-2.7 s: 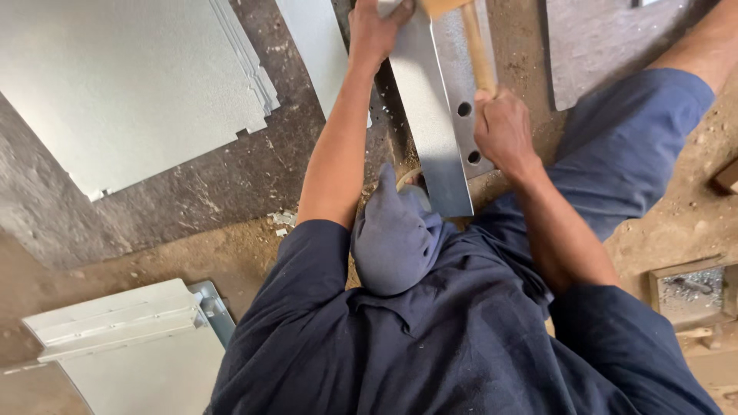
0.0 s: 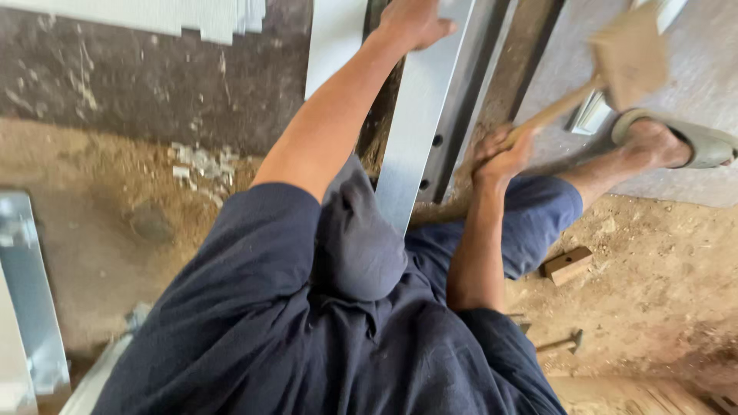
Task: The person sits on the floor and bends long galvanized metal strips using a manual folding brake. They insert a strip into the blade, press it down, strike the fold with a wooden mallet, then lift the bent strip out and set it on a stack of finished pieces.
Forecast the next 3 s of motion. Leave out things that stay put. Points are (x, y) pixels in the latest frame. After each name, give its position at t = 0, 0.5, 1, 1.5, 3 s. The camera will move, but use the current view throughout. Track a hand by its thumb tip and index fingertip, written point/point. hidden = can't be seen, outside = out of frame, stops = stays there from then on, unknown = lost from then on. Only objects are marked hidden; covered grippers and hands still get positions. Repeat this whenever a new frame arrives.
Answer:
wooden mallet: (588, 88) (527, 38) (601, 26) (457, 124) (466, 92)
long galvanized metal strip: (421, 98) (424, 86) (422, 90) (403, 79) (435, 13)
left hand: (457, 27)/(436, 5) (460, 23)/outside (456, 25)/outside (404, 43)/(403, 45) (402, 44)/(401, 45)
right hand: (524, 127)/(500, 139) (508, 93)/(485, 119) (533, 64)/(515, 79) (434, 169)/(417, 189) (423, 139)/(418, 149)

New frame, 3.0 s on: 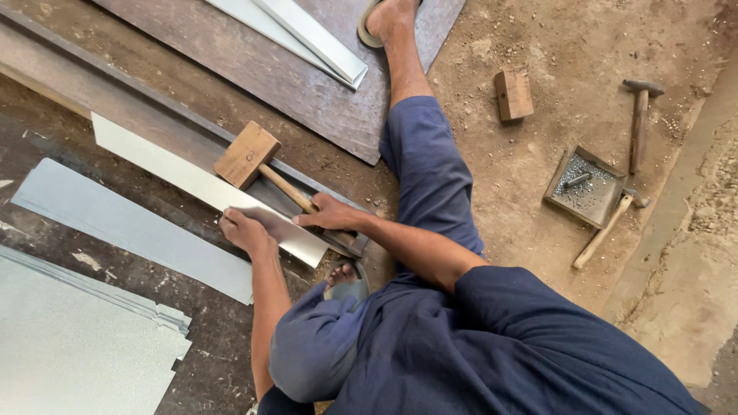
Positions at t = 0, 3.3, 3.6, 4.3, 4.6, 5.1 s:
wooden mallet: (271, 174) (326, 203) (322, 201) (280, 184) (282, 185) (268, 163)
long galvanized metal strip: (205, 187) hidden hidden (183, 186) (182, 186) (225, 197)
right hand: (292, 220)/(312, 220) (364, 220)/(373, 238) (364, 222)/(370, 240) (302, 236)/(318, 229) (301, 236)/(322, 234) (305, 200)/(317, 203)

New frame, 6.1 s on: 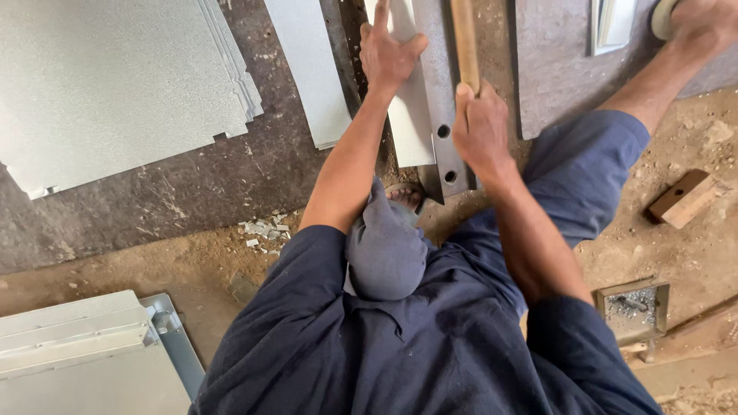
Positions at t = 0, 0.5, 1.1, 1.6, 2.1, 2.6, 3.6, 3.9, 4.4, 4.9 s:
wooden mallet: (465, 35) (464, 24) (494, 35) (473, 63) (457, 76) (458, 75) (474, 99) (482, 124) (507, 171) (487, 167)
long galvanized metal strip: (404, 69) (403, 70) (402, 73) (406, 86) (396, 91) outside (402, 100) (401, 104) (405, 135) (403, 129)
right hand: (457, 89)/(461, 104) (456, 48)/(456, 70) (502, 57)/(481, 80) (464, 105)/(467, 132) (423, 142)/(436, 145) (448, 137)/(454, 155) (466, 121)/(465, 135) (472, 150)/(466, 161) (483, 192)/(478, 211) (468, 221)/(464, 236)

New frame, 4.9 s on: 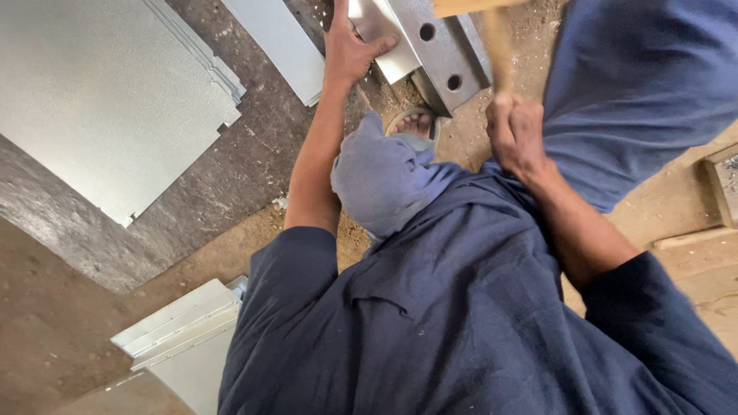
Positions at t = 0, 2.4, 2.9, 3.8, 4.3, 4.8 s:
wooden mallet: (496, 35) outside outside outside outside outside
long galvanized metal strip: (384, 32) hidden hidden outside outside outside
right hand: (491, 110)/(494, 130) (527, 11)/(504, 38) (507, 27)/(500, 50) (486, 57)/(486, 94) (480, 61)/(485, 92) (489, 13)/(485, 44)

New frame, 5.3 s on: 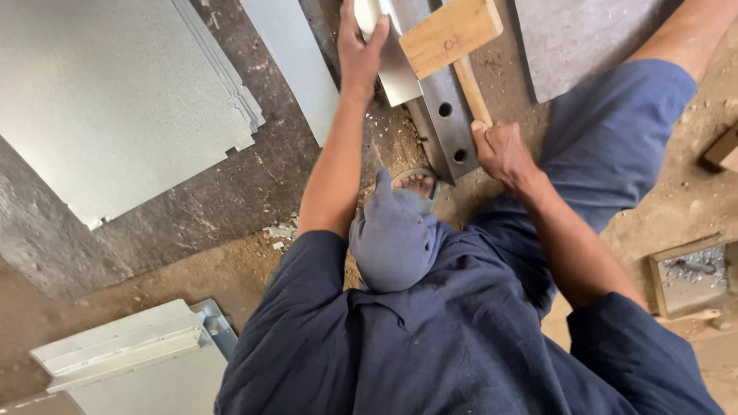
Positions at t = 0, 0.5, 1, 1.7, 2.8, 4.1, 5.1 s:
wooden mallet: (464, 69) (497, 88) (533, 110) (461, 58) (523, 61) (489, 9) (442, 39)
long galvanized metal strip: (390, 46) (404, 73) (413, 112) (374, 7) (405, 83) (395, 51) (394, 66)
left hand: (388, 17)/outside (412, 67)/(383, 22) (407, 75)/(391, 60) (412, 74)/(386, 22) (410, 75)/(376, 20) (413, 73)/(382, 9) outside
right hand: (475, 128)/(489, 147) (502, 150)/(493, 171) (511, 141)/(494, 165) (467, 115)/(468, 140) (502, 91)/(484, 114) (486, 27)/(472, 58) (421, 109)/(442, 124)

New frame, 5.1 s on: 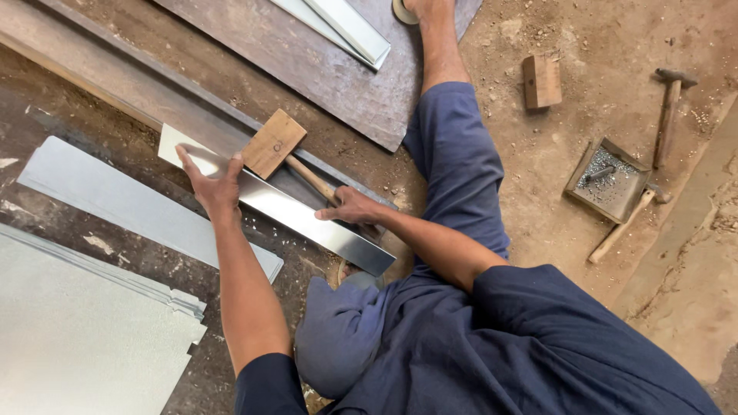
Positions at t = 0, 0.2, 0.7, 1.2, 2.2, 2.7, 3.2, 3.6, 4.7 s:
wooden mallet: (295, 165) (300, 160) (255, 133) (271, 124) (252, 123) (248, 126) (306, 149) (291, 143) (345, 114)
long galvanized metal strip: (274, 203) (282, 208) (289, 203) (300, 210) (290, 202) (291, 205) (294, 208) (296, 211) (310, 216)
left hand: (241, 158)/(174, 145) (254, 166)/(190, 155) (257, 164)/(200, 157) (255, 161)/(206, 159) (258, 159)/(200, 154) (257, 159)/(200, 154) unknown
right hand: (314, 216)/(340, 213) (329, 184)/(345, 205) (279, 159)/(291, 162) (280, 153)/(286, 160) (276, 128)/(287, 148) (276, 137)/(298, 155) (333, 177)/(352, 198) (320, 174)/(334, 185) (337, 170)/(340, 191)

